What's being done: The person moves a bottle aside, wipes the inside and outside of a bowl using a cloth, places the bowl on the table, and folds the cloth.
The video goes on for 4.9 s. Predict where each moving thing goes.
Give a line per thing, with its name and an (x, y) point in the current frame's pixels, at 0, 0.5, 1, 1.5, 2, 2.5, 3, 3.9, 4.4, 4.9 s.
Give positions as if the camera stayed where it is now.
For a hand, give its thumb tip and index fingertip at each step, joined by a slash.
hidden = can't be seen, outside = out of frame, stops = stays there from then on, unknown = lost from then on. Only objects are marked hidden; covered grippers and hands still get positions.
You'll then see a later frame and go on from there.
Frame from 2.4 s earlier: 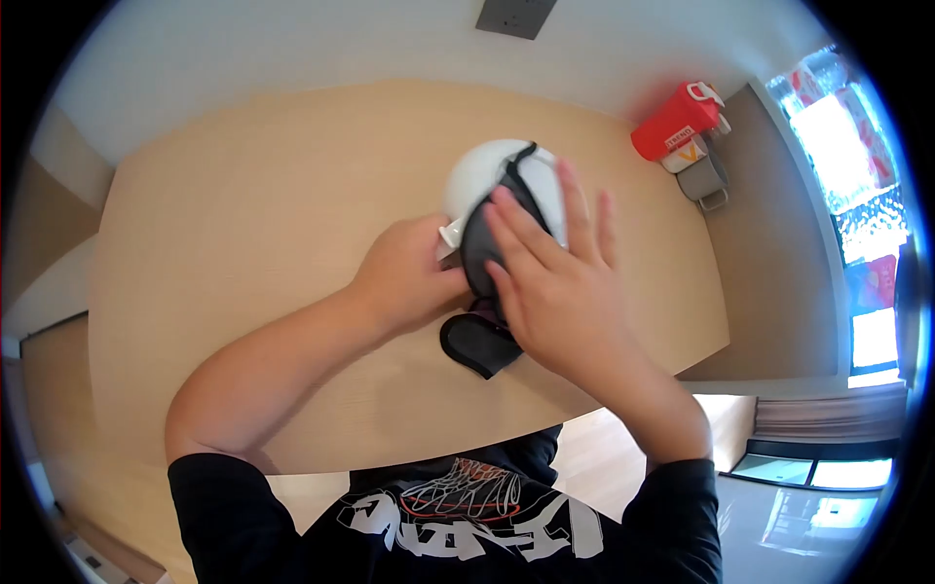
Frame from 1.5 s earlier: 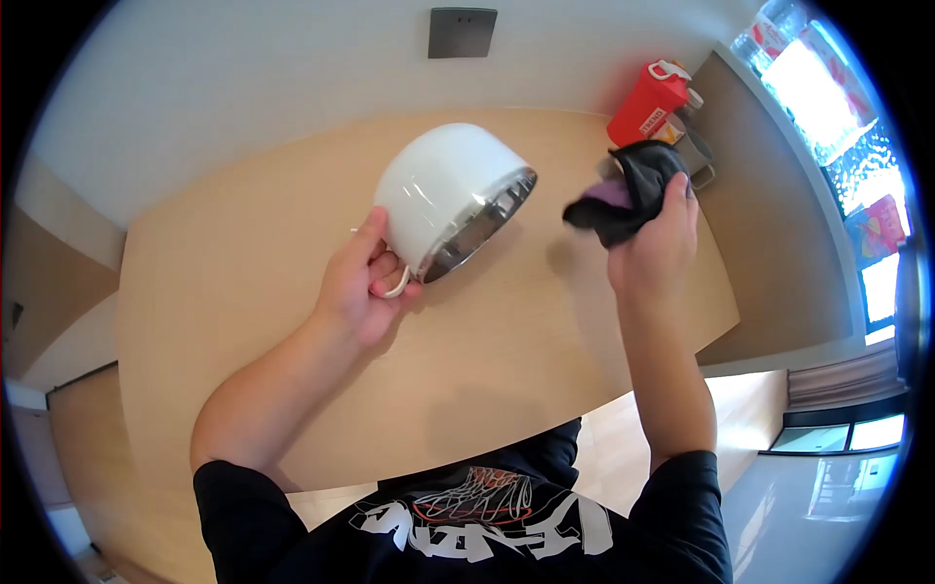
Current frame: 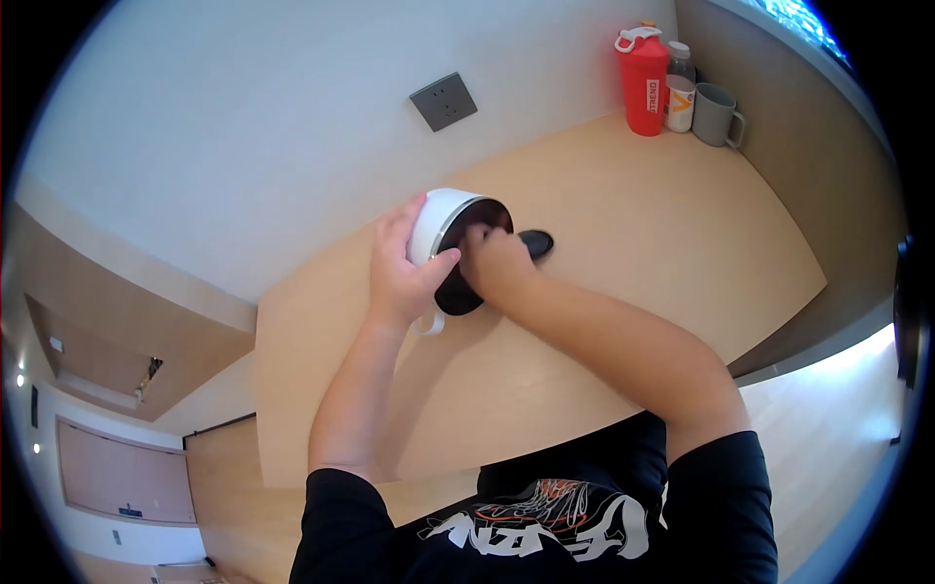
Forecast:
white steel-lined bowl with handle: (459, 245) (440, 275) (441, 282) (434, 253) (456, 252) (443, 258) (441, 258) (456, 261) (460, 274) (476, 281)
purple and dark gray cloth: (475, 263) (451, 329) (457, 307) (441, 299) (448, 288) (476, 258) (427, 294) (483, 262) (439, 311) (408, 249)
left hand: (449, 255)/(419, 199) (411, 303)/(378, 248) (438, 250)/(414, 216) (417, 287)/(364, 243) (441, 294)/(387, 249) (402, 277)/(385, 238) (384, 270)/(388, 239) (399, 263)/(410, 239) (398, 278)/(409, 246) (415, 275)/(430, 258)
right hand: (473, 261)/(474, 248) (441, 318)/(436, 297) (466, 292)/(449, 271) (456, 303)/(444, 296) (443, 255)/(420, 258) (494, 253)/(483, 238) (438, 323)/(434, 319) (493, 286)/(501, 273) (444, 329)/(454, 326) (438, 280)/(431, 271)

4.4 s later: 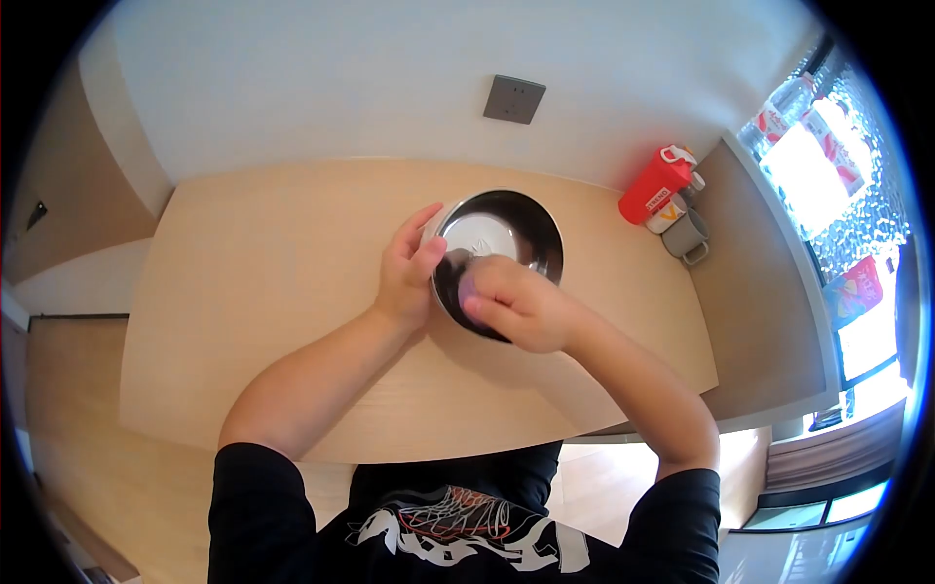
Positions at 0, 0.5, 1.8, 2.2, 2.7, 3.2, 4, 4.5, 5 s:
white steel-lined bowl with handle: (495, 263) (494, 275) (491, 266) (490, 256) (488, 241) (496, 274) (454, 231) (559, 200) (595, 191)
purple and dark gray cloth: (465, 289) (462, 213) (503, 228) (505, 255) (471, 253) (502, 218) (552, 345) stops
left hand: (440, 236)/(441, 208) (444, 240)/(447, 230) (450, 232)/(456, 217) (453, 225)/(439, 203) (448, 246)/(426, 190) (450, 228)/(456, 213) (383, 206)/(420, 202) (409, 234)/(434, 222) (478, 288)/(463, 239)
right hand: (473, 310)/(477, 310) (484, 260)/(479, 248) (490, 265)/(497, 247) (501, 300)/(519, 279) (477, 205)/(453, 208) (500, 255)/(490, 251) (550, 329)/(571, 285) (614, 246)/(601, 265) (632, 217)/(622, 235)

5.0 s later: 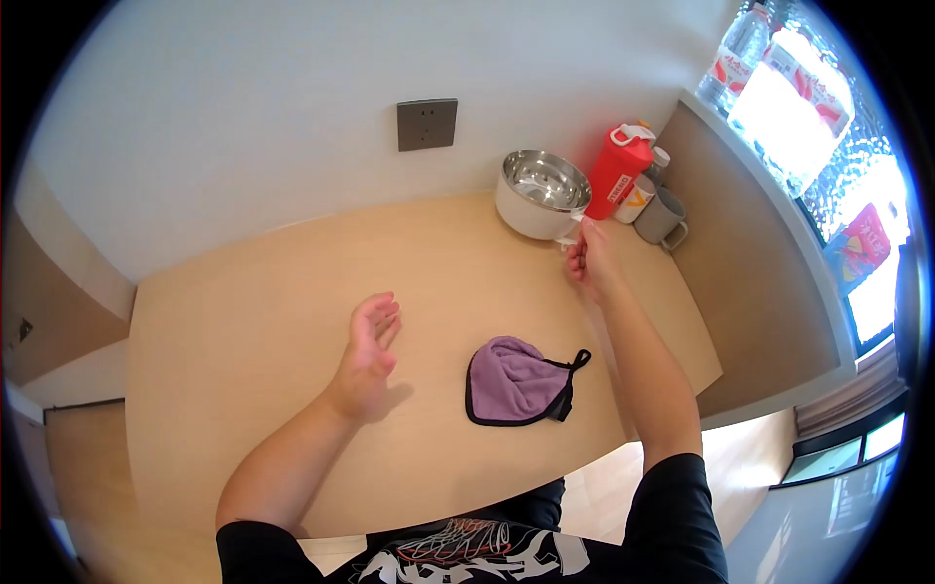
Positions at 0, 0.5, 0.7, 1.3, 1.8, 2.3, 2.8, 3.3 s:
white steel-lined bowl with handle: (542, 196) (552, 200) (577, 235) (642, 236) stops
purple and dark gray cloth: (517, 383) (517, 383) (517, 383) (517, 383) (502, 372) (517, 340) (515, 388) (517, 414)
left hand: (388, 357)/(386, 293) (395, 359)/(388, 296) (396, 359)/(389, 296) (404, 364)/(400, 300) (432, 371)/(414, 314) (459, 371)/(442, 332) (499, 401)/(495, 360) (490, 402)/(480, 384)
right hand: (586, 218)/(579, 240) (591, 226)/(584, 249) (622, 267)/(615, 289) (674, 270)/(664, 282) (534, 386)/(547, 349) (545, 374)/(561, 377) (558, 381)/(555, 392) (553, 383)/(565, 390)

